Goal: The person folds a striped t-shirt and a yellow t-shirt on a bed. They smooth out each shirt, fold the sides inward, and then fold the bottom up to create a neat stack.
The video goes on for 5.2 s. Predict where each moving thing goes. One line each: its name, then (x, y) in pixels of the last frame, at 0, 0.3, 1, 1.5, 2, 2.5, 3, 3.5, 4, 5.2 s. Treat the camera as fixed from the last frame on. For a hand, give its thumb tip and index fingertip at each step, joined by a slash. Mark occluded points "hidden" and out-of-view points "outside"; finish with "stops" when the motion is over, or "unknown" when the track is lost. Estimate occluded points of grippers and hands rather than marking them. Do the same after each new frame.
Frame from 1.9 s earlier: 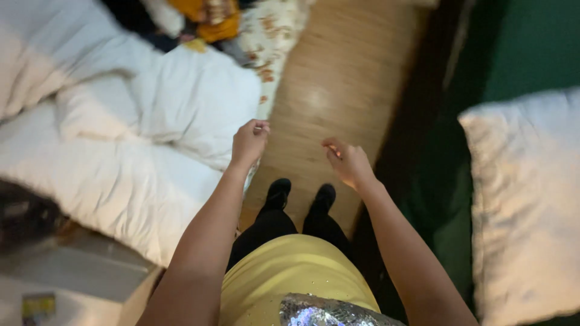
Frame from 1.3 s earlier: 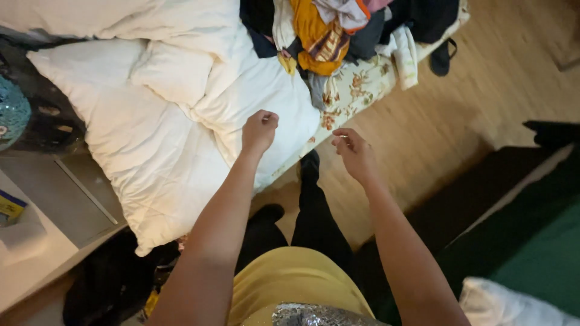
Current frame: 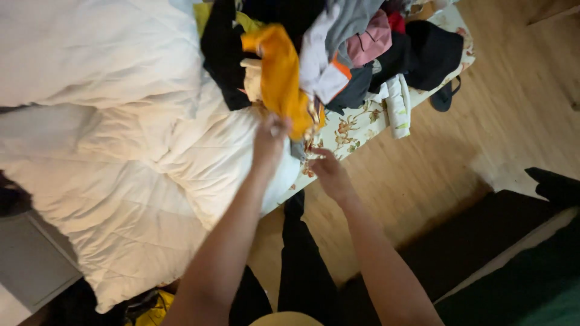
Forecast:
yellow t-shirt with PETROL print: (283, 80) (336, 197) outside outside outside outside outside outside outside outside
left hand: (293, 121)/(290, 128) (327, 211)/(320, 216) outside outside outside outside outside outside outside (336, 322)/outside
right hand: (313, 165)/(312, 152) (318, 215)/(320, 207) outside outside outside outside outside outside outside outside

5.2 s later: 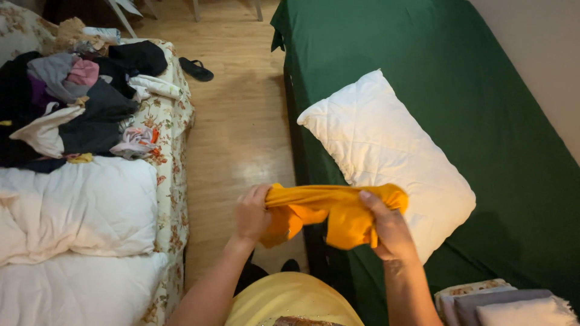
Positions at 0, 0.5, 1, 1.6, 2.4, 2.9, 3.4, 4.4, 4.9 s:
yellow t-shirt with PETROL print: (331, 208) (290, 179) (297, 171) (354, 164) (361, 164) (346, 194) (351, 198) (361, 202) (346, 184)
left hand: (263, 205)/(273, 189) (255, 166)/(253, 153) (217, 160)/(220, 156) (354, 136)/(368, 142) (298, 147)/(302, 148) (260, 170)/(258, 174) (309, 149)/(297, 144) (340, 193)/(335, 184) (302, 118)/(300, 118)
right hand: (366, 199)/(364, 198) (337, 175)/(329, 177) (351, 166)/(343, 161) (387, 143)/(381, 167) (405, 214)/(403, 224) (352, 286)/(358, 293) (355, 218)/(365, 209) (342, 214)/(349, 204) (358, 205)/(370, 192)

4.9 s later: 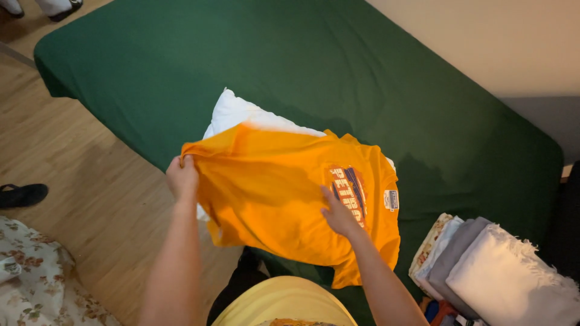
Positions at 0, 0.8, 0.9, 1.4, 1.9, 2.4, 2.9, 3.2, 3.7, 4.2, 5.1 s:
yellow t-shirt with PETROL print: (295, 195) (302, 190) (303, 192) (318, 190) (348, 186) (363, 104) (313, 176) (308, 179) (304, 180) (305, 178) (298, 171)
left hand: (193, 159)/(190, 158) (230, 163)/(222, 173) (241, 166)/(234, 177) (280, 142)/(271, 153) (309, 111)/(297, 114) (188, 59)/(198, 60) (237, 167)/(238, 160) (248, 175)/(258, 176) (206, 159)/(204, 163) (256, 178)/(252, 167) (368, 198)/(364, 199)
right hand: (321, 210)/(321, 186) (386, 178)/(396, 175) (388, 177)/(402, 175) (382, 178)/(385, 181) (429, 149)/(445, 151) (518, 165)/(529, 179) (390, 232)/(400, 216) (372, 222)/(378, 188) (384, 214)/(387, 208) (382, 219)/(388, 209) (402, 214)/(404, 198)

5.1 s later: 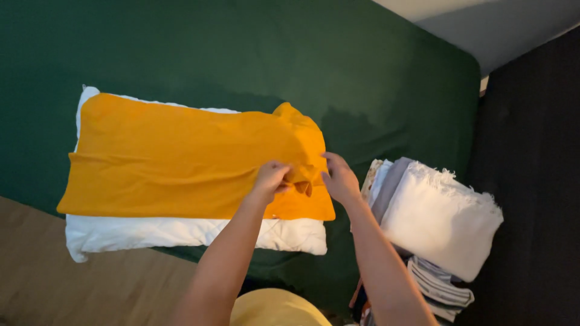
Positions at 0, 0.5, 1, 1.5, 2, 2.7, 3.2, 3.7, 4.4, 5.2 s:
yellow t-shirt with PETROL print: (199, 163) (208, 161) (208, 156) (187, 165) (181, 164) (180, 185) (170, 183) (170, 187) (185, 197) (200, 190)
left hand: (288, 166)/(286, 168) (275, 182)/(279, 172) (244, 179)/(243, 169) (114, 191)/(93, 181) (59, 203)/(43, 202) (93, 130)/(107, 123) (51, 130)/(47, 134) (47, 171)/(41, 168) (139, 185)/(141, 174) (275, 211)/(275, 215)
right hand: (324, 174)/(323, 155) (315, 168)/(316, 169) (282, 194)/(289, 177) (223, 210)/(225, 185) (199, 193)/(198, 171) (237, 146)/(220, 125) (261, 136)/(262, 132) (280, 171)/(281, 168) (306, 227)/(303, 206) (317, 202)/(317, 206)

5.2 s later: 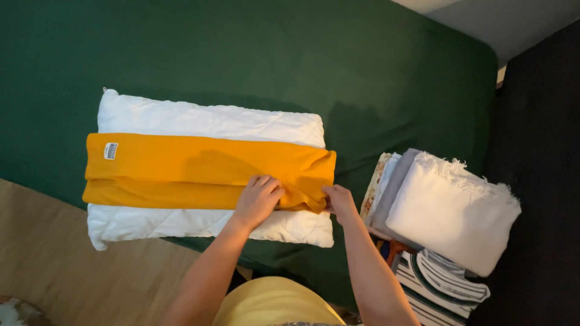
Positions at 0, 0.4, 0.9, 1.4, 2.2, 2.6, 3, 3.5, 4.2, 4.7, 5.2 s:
yellow t-shirt with PETROL print: (210, 172) (217, 174) (218, 176) (214, 180) (207, 169) (208, 177) (212, 182) (247, 184) (268, 184) (266, 182) (262, 184)
left hand: (281, 189)/(281, 193) (281, 198)/(284, 196) (284, 175)/(276, 158) (311, 199)/(319, 183) (213, 172)/(203, 152) (116, 178)/(82, 177) (112, 188)/(105, 187) (224, 220)/(232, 186) (205, 187)/(202, 173) (238, 190)/(229, 165) (214, 178)/(203, 155)
right hand: (323, 186)/(324, 190) (334, 209)/(324, 189) (324, 186)/(327, 193) (339, 153)/(337, 168) (268, 182)/(271, 162) (236, 199)/(240, 172) (179, 195)/(181, 169) (274, 161)/(254, 163) (273, 181)/(281, 155) (240, 190)/(243, 167) (235, 195)/(243, 173)

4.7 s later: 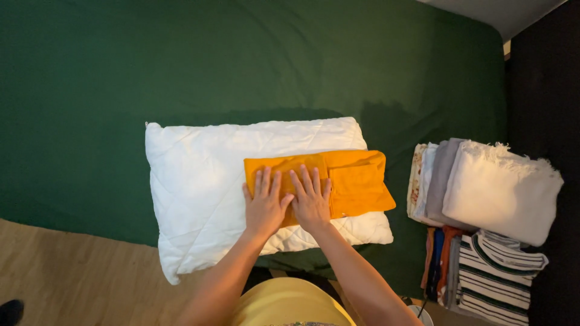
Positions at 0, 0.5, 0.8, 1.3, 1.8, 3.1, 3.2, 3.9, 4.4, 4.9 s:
yellow t-shirt with PETROL print: (317, 186) (312, 188) (311, 189) (311, 190) (283, 182) (313, 188) (315, 186) (316, 184) (314, 184) (314, 189)
left hand: (292, 196)/(280, 172) (265, 187)/(250, 166) (248, 168)/(243, 168) (259, 203)/(246, 208) (212, 160)/(203, 157) (299, 200)/(279, 192) (298, 201)/(288, 192) (291, 225)/(308, 207) (288, 208)/(280, 207) (287, 218)/(276, 228)
right hand: (290, 196)/(291, 173) (287, 201)/(291, 179) (287, 200)/(291, 177) (287, 199)/(296, 176) (282, 176)/(270, 161) (345, 185)/(357, 182) (339, 177)/(338, 186) (356, 197)/(348, 200) (343, 209)/(344, 219) (337, 214)/(338, 223)

